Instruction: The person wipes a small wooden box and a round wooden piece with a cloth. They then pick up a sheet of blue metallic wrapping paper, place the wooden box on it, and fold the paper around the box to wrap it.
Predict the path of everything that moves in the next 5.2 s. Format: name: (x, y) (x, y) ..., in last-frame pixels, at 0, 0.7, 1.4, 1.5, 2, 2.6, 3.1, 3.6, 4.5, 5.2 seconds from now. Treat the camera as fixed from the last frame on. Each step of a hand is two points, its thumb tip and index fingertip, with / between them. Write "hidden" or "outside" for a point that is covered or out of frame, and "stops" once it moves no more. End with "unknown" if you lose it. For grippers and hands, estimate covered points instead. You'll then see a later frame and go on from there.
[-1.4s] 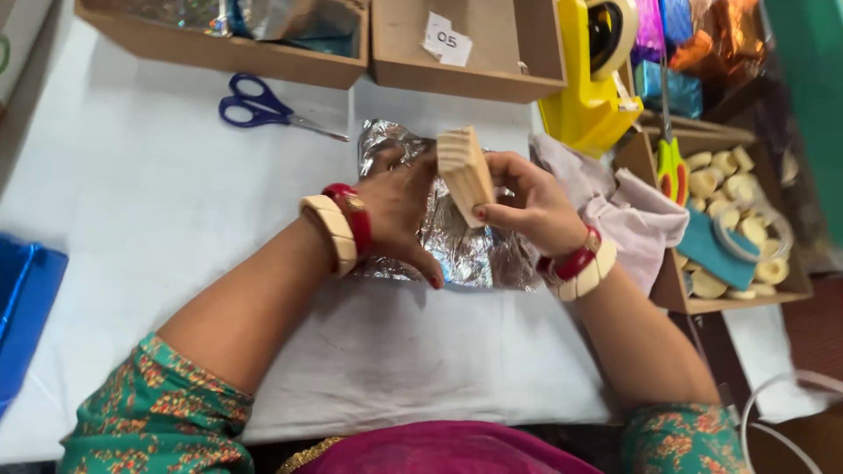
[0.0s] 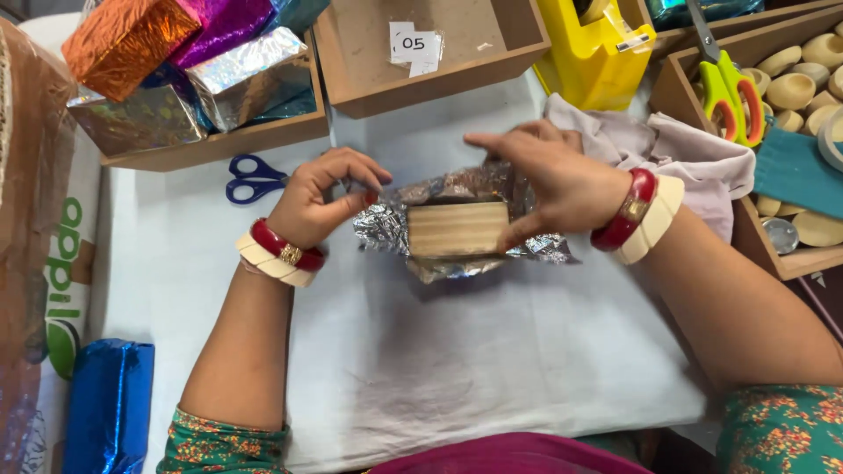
small wooden box: (457, 229) (438, 224) (445, 203) (445, 206) (459, 219) hidden hidden hidden hidden hidden
blue metallic wrapping paper: (461, 200) (435, 211) (444, 192) (442, 193) (448, 203) (448, 194) (442, 183) (456, 177) (452, 177) (468, 175)
left hand: (367, 194)/(375, 189) (417, 248)/(402, 223) (428, 226)/(416, 163) (430, 229)/(420, 167) (432, 222)/(419, 219) (440, 233)/(437, 199) (427, 208)/(428, 212) (449, 201)/(442, 154) (447, 207)/(431, 155) (448, 205)/(434, 157)
right hand: (499, 240)/(468, 132) (483, 227)/(461, 199) (485, 215)/(473, 185) (480, 226)/(477, 184) (469, 226)/(458, 178) (475, 216)/(452, 206) (463, 199)/(464, 200) (470, 207)/(469, 199) (473, 201)/(459, 141) (696, 10)/outside

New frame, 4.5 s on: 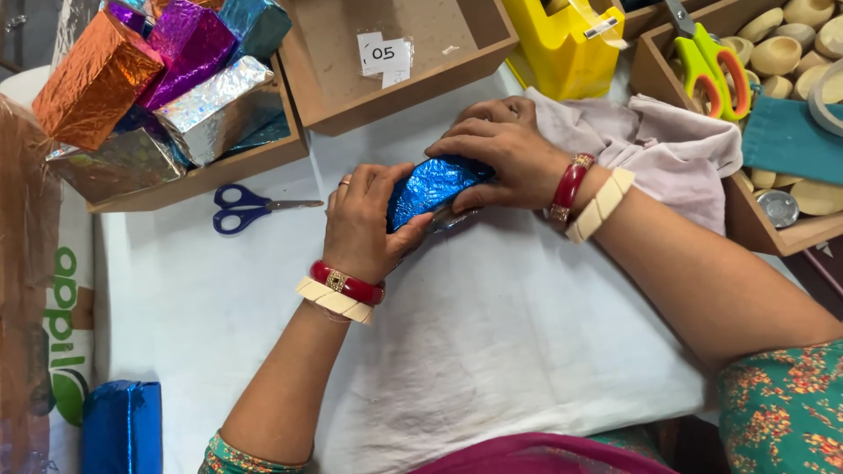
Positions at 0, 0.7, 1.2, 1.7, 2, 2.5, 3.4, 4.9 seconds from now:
blue metallic wrapping paper: (432, 188) (448, 185) (455, 184) (459, 184) (460, 184) (460, 184) (445, 168) (417, 164)
piece of clear tape: hidden (624, 21) (645, 13) (657, 28) (639, 43) (625, 107) (460, 199) hidden
left hand: (430, 218)/(409, 169) (431, 216)/(412, 170) (444, 219)/(424, 172) (449, 220)/(428, 172) (449, 217)/(427, 171) (448, 217)/(426, 170) (447, 204)/(412, 164) (413, 186)/(392, 160)
right hand: (455, 210)/(436, 152) (647, 5)/outside outside (693, 7)/(659, 64) (658, 37)/(653, 52) (648, 80)/(642, 94) (468, 185)/(472, 196) (484, 200)/(432, 174)

